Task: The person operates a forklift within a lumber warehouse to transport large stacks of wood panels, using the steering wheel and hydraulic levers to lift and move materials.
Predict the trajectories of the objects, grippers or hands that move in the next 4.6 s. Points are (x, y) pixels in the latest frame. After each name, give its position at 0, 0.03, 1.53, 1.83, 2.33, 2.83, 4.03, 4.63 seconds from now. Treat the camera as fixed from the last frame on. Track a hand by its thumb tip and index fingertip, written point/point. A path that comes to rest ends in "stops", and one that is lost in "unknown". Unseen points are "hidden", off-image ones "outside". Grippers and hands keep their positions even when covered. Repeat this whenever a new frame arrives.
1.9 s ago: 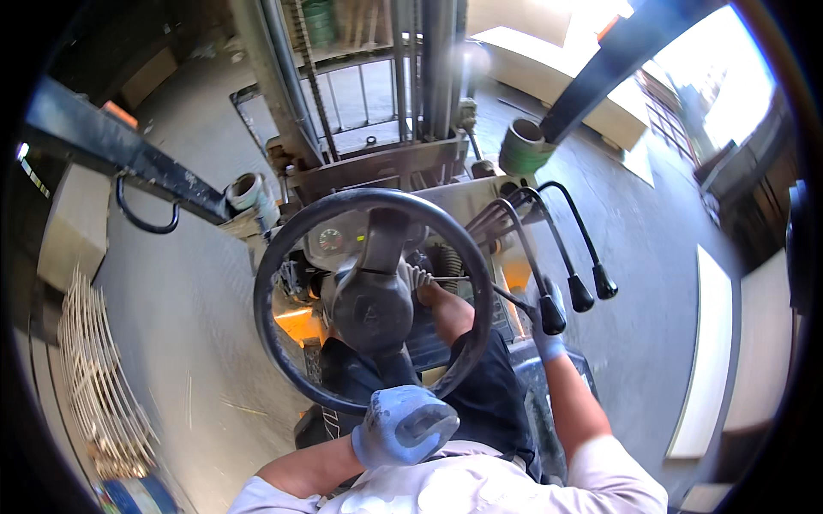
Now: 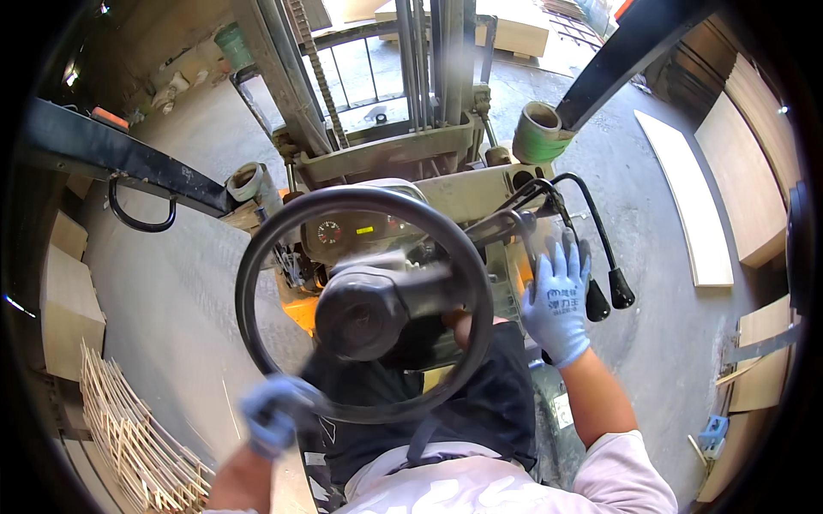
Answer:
black steering wheel: (363, 308) (363, 305) (322, 326) (288, 325) (223, 334) (210, 317) (205, 332) (249, 333)
black-knobbed hydraulic lever: (556, 285) (552, 284) (529, 340) stops
black-knobbed hydraulic lever: (595, 301) (595, 301) (569, 307) (546, 281) (515, 320) (417, 402) (408, 398) (433, 394)
left hand: (342, 403)/(347, 394) (297, 377)/(304, 374) (330, 437)/(330, 433) (321, 433)/(329, 429) (294, 280)/(301, 273) (183, 368)/(185, 371) (251, 432)/(250, 425) (216, 392)/(220, 387)
right hand: (533, 286)/(545, 254) (532, 286)/(544, 254) (561, 295)/(561, 279) (528, 263)/(533, 253) (479, 315)/(489, 296) (355, 404)/(379, 372) (346, 394)/(381, 368) (380, 392)/(415, 369)

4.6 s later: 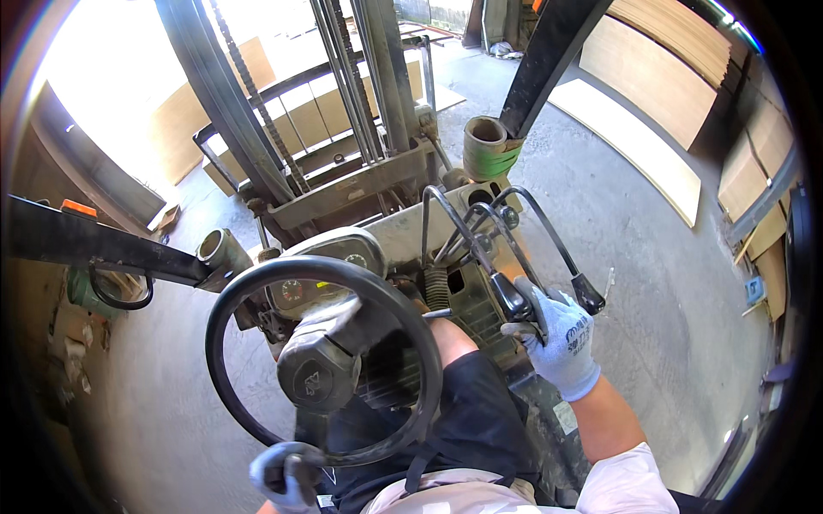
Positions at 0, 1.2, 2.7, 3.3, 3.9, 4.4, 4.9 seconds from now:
black steering wheel: (321, 364) (326, 419) (357, 457) (364, 478) (369, 497) (369, 506) outside
black-knobbed hydraulic lever: (509, 296) (509, 296) (509, 296) (509, 296) (566, 407) (579, 406) (579, 406)
black-knobbed hydraulic lever: (547, 303) (505, 454) (575, 494) (591, 507) outside stops
left hand: (295, 455)/(298, 448) (217, 320)/(229, 310) outside (248, 509)/(264, 497) outside outside outside
right hand: (503, 328)/(523, 277) (556, 293)/(557, 254) (545, 380)/(551, 376) (554, 386)/(559, 381) (580, 400)/(577, 376) (517, 306)/(526, 277) (572, 442)/(569, 421)

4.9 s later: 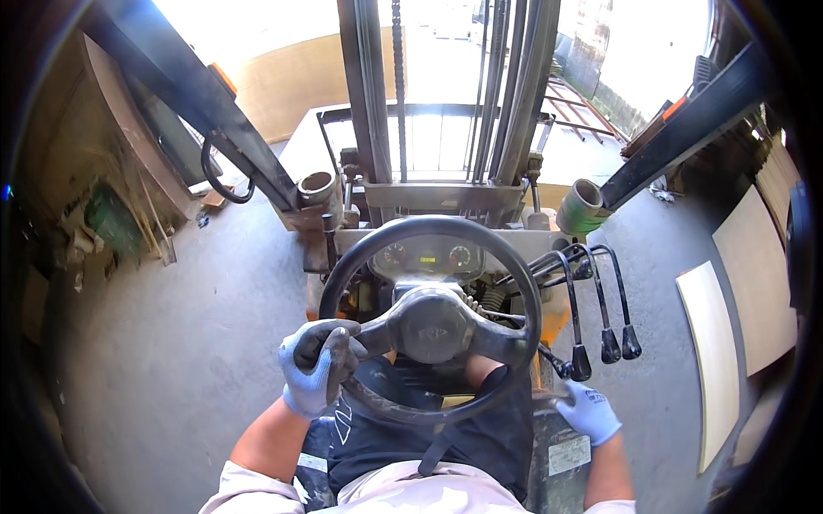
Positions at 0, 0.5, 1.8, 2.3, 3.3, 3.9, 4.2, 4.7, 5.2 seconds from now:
black steering wheel: (431, 321) (431, 326) (447, 295) (441, 284) (481, 89) (474, 74) (471, 65) (450, 92) (368, 146)
black-knobbed hydraulic lever: (580, 361) (573, 380) (595, 357) (592, 367) (583, 264) (587, 199) (567, 177) (569, 219) (457, 289)
left hand: (336, 330)/(354, 327) (346, 346)/(361, 342) (562, 190)/(555, 186) (525, 415)/(532, 396) (527, 135)/(535, 139) (517, 88)/(526, 91) (505, 78)/(509, 79) (474, 127)/(482, 137) (356, 184)/(362, 187)
right hand: (557, 407)/(561, 391) (567, 350)/(581, 341) (583, 361)/(600, 330) (583, 367)/(603, 330) (593, 230)/(606, 211) (578, 152)/(590, 147) (560, 130)/(576, 134) (561, 174)/(583, 165) (528, 220)/(554, 208)

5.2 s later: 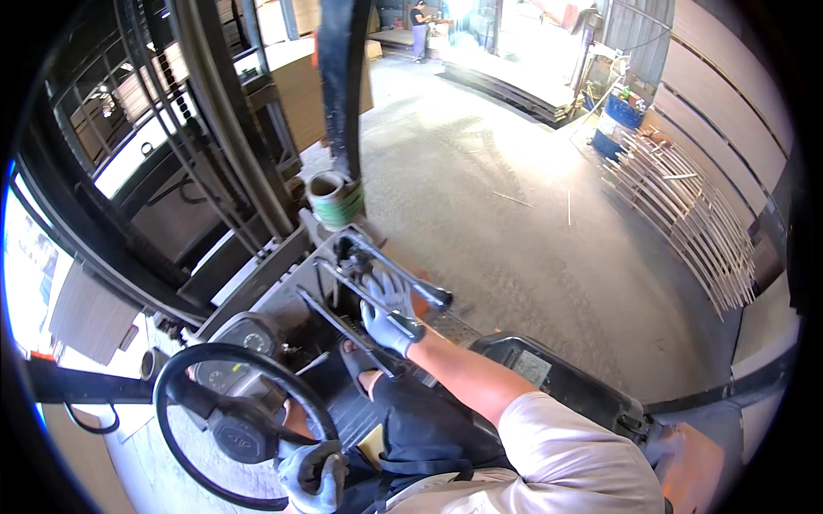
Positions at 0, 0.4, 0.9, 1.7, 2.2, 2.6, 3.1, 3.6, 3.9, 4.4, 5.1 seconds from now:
black steering wheel: (244, 428) (207, 459) (171, 506) hidden (104, 481) (131, 470) (112, 479) (114, 479) hidden hidden hidden
black-knobbed hydraulic lever: (390, 364) (390, 364) (390, 364) (344, 427) (353, 404) (357, 400) (368, 451) stops
black-knobbed hydraulic lever: (406, 326) (406, 326) (406, 326) hidden hidden hidden outside outside outside outside outside
left hand: (330, 455)/(330, 449) outside unknown
right hand: (367, 302)/(372, 276) (345, 298)/(356, 275) (457, 381)/(451, 356) (255, 493)/(262, 459) (264, 476)/(275, 443) (280, 486)/(295, 452) outside outside outside outside outside

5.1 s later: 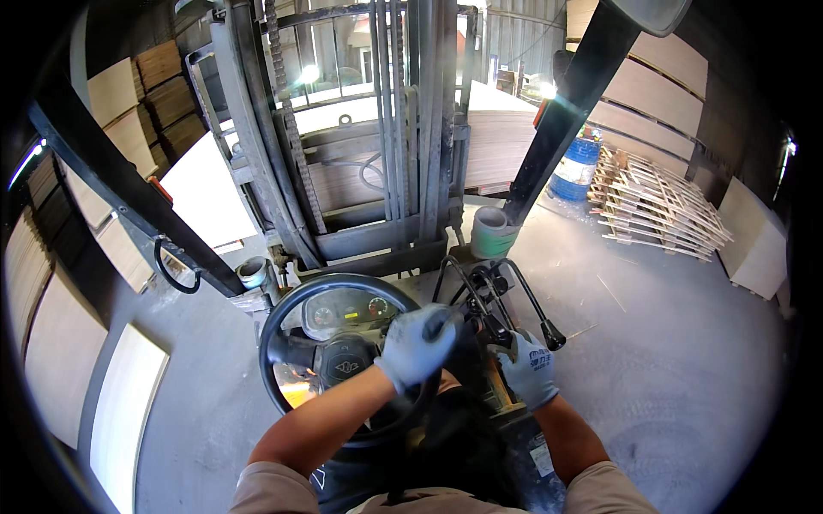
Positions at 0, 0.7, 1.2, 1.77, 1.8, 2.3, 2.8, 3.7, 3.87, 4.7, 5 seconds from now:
black steering wheel: (348, 361) (354, 368) (354, 398) (375, 432) (376, 432) (401, 369) (440, 382) (413, 385) (416, 386) (411, 348) (525, 288)
black-knobbed hydraulic lever: (518, 339) (536, 346) (551, 369) (577, 378) (578, 379) hidden hidden (641, 326) (649, 322) (645, 300) (662, 293)
left hand: (455, 327)/(452, 319) (287, 407)/(296, 405) (388, 487)/(390, 474) (508, 419)/(513, 404) (501, 392)/(508, 378) (452, 222)/(463, 214) (571, 385)/(575, 365) (210, 223)/(231, 229) (229, 181)/(247, 188) (334, 512)/(338, 498) (659, 277)/(653, 266)
right hand: (497, 352)/(505, 338) (514, 359)/(520, 342) (520, 385)/(534, 362) (542, 399)/(560, 376) (543, 399)/(561, 375) (581, 261)/(590, 240) (600, 239)/(604, 233) (627, 376)/(630, 314) (632, 366)/(638, 307) (634, 332)/(640, 277) (648, 318)/(651, 277)

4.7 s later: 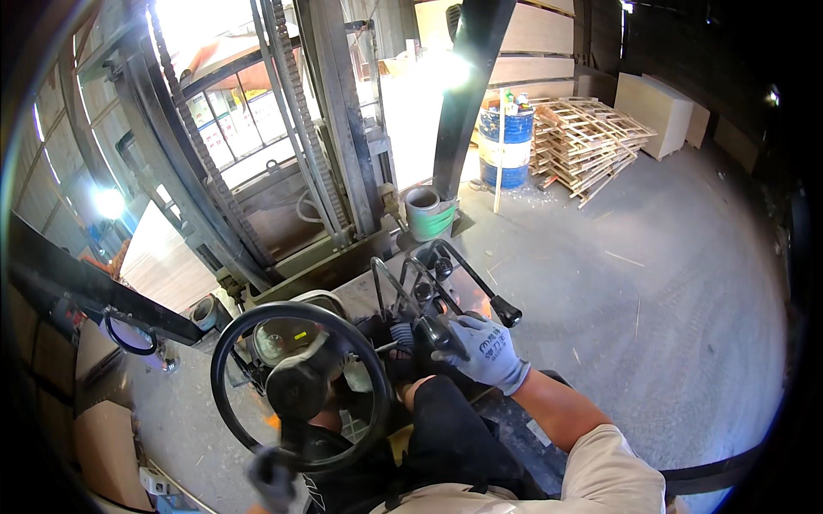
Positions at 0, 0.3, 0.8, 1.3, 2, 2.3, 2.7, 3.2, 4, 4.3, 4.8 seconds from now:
black steering wheel: (300, 388) (301, 380) (284, 373) (261, 328) (245, 315) (238, 310) (230, 305) (207, 279) (199, 275) (206, 278) (219, 278)
black-knobbed hydraulic lever: (465, 328) (476, 323) (458, 316) (397, 276) (370, 267) (369, 265) (366, 258) (358, 243) (381, 242) stops
black-knobbed hydraulic lever: (505, 311) (505, 311) (505, 311) (505, 311) (505, 311) (505, 311) (505, 311) (505, 311) (505, 311) (526, 286) (508, 297)
left hand: (285, 449)/(287, 445) (395, 354)/(396, 345) (185, 325)/(191, 321) (181, 320)/(189, 321) (175, 320)/(181, 322) (169, 319)/(176, 319) (162, 314)/(169, 314) (163, 295)/(167, 290) (169, 287)/(170, 280) (166, 288)/(170, 283) (155, 283)/(163, 283)
right hand: (441, 358)/(445, 320) (446, 351)/(455, 319) (433, 339)/(436, 304) (373, 300)/(385, 272) (350, 287)/(362, 263) (349, 284)/(364, 260) (349, 278)/(361, 255) (350, 256)/(356, 231) (415, 214)/(419, 208) (443, 259)/(441, 260) (427, 255)/(433, 261)

